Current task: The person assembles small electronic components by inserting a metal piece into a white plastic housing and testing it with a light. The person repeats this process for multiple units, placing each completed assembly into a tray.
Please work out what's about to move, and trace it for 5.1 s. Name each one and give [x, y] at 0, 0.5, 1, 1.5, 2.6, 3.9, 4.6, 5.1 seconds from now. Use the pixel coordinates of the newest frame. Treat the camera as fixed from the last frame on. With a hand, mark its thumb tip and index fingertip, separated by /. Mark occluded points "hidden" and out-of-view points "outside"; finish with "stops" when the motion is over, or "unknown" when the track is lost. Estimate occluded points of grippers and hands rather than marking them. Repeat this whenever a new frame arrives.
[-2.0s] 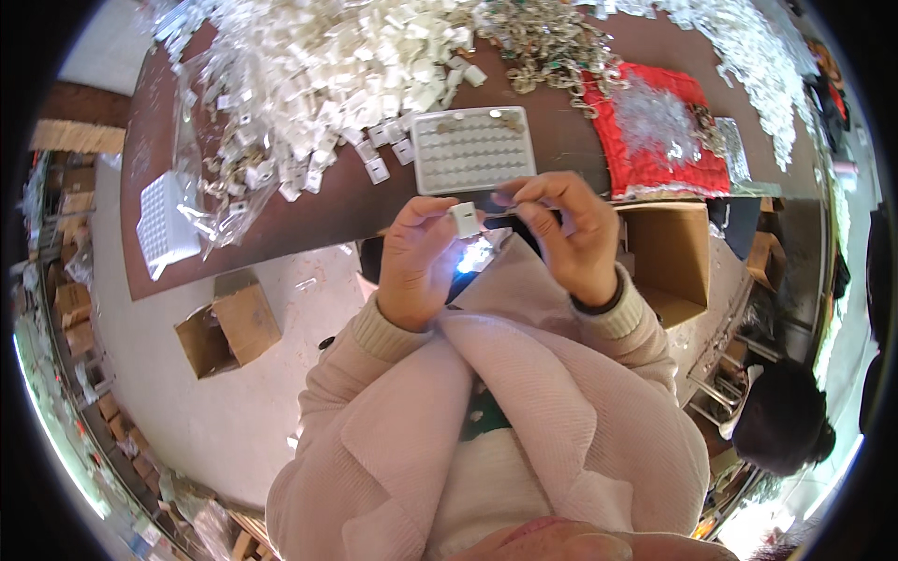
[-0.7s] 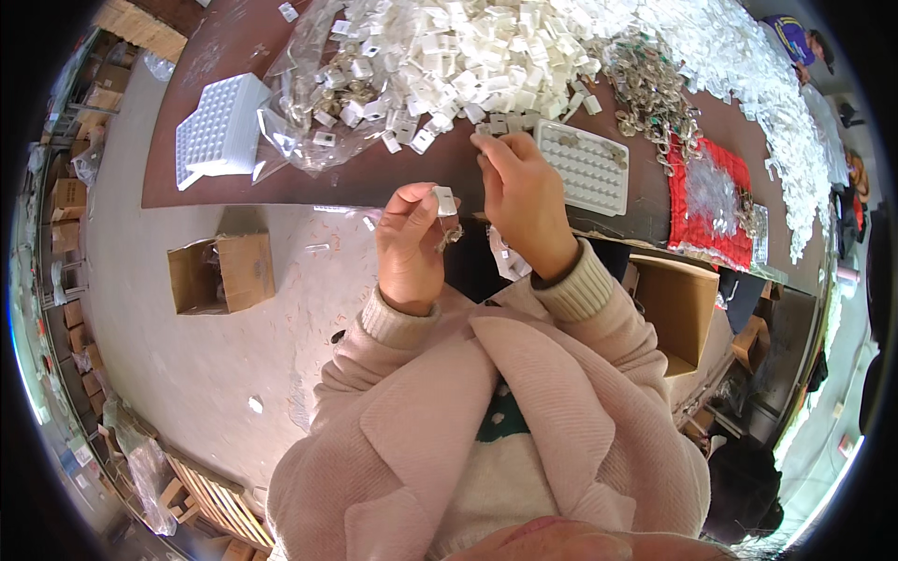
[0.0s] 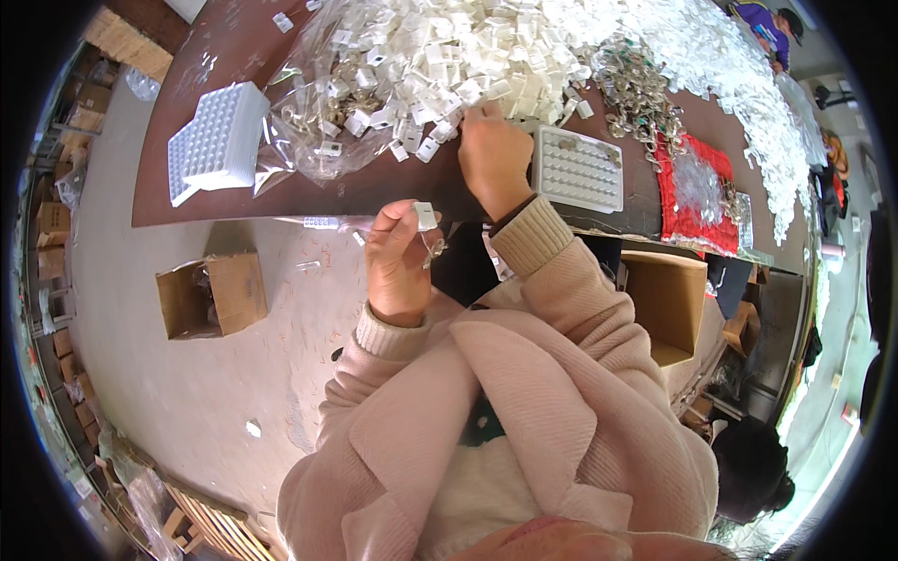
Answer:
white plastic housing with LED light string: [425, 217] [467, 218] [518, 209] [537, 210] [547, 174] [544, 180] [526, 195] [528, 202]
left hand: [402, 212]/[409, 204] [450, 216]/[462, 196] [506, 206]/[512, 193] [522, 204]/[531, 190] [558, 193]/[561, 161] [553, 200]/[562, 183] [529, 216]/[522, 184] [533, 223]/[523, 197]
right hand: [468, 131]/[470, 129] [663, 192]/[667, 182] [744, 238]/[748, 235] [755, 224]/[758, 218] [584, 171]/[578, 163] [573, 196]/[589, 176] [571, 210]/[569, 190] [560, 222]/[557, 202]

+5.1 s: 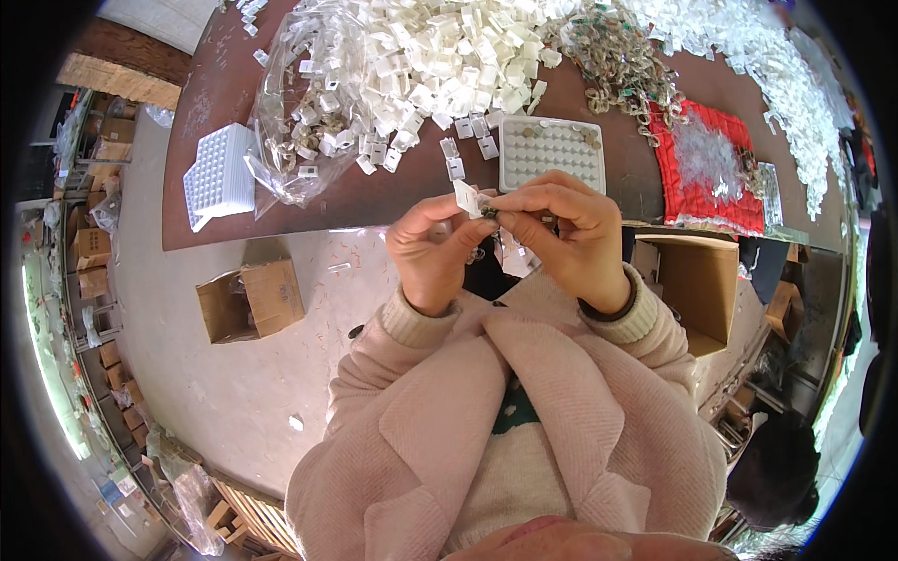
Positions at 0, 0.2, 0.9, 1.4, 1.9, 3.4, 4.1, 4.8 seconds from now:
white plastic housing with LED light string: [473, 202] [472, 200] [463, 186] [457, 184] [469, 180] [483, 179] [485, 196] [501, 208]
left hand: [487, 222]/[470, 197] [484, 222]/[466, 202] [465, 211]/[451, 200] [455, 207]/[446, 201] [457, 194]/[458, 186] [467, 193]/[467, 179] [470, 206]/[470, 193] [481, 214]/[488, 202]
right hand: [508, 219]/[497, 199] [507, 227]/[494, 203] [501, 212]/[501, 193] [488, 221]/[485, 199] [546, 140]/[535, 125] [557, 133]/[548, 118] [504, 200]/[499, 187] [505, 194]/[501, 176]

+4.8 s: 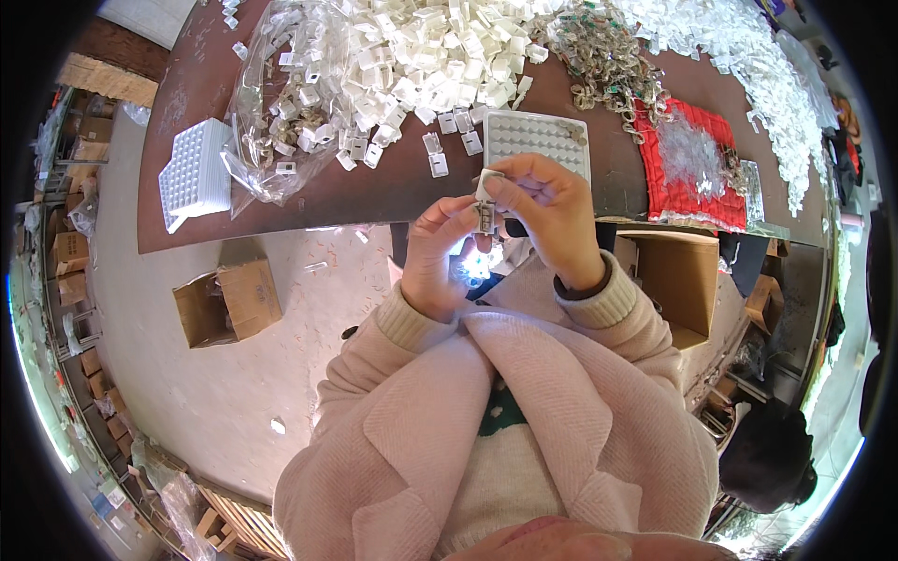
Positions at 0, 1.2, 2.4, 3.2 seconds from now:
white plastic housing with LED light string: [487, 205] [514, 229] [521, 219] [476, 219]
left hand: [467, 211]/[473, 199] [500, 213]/[508, 217] [506, 226]/[505, 208] [467, 187]/[490, 185]
right hand: [491, 190]/[486, 172] [622, 204]/[625, 189] [545, 223]/[541, 206] [646, 119]/[663, 120]

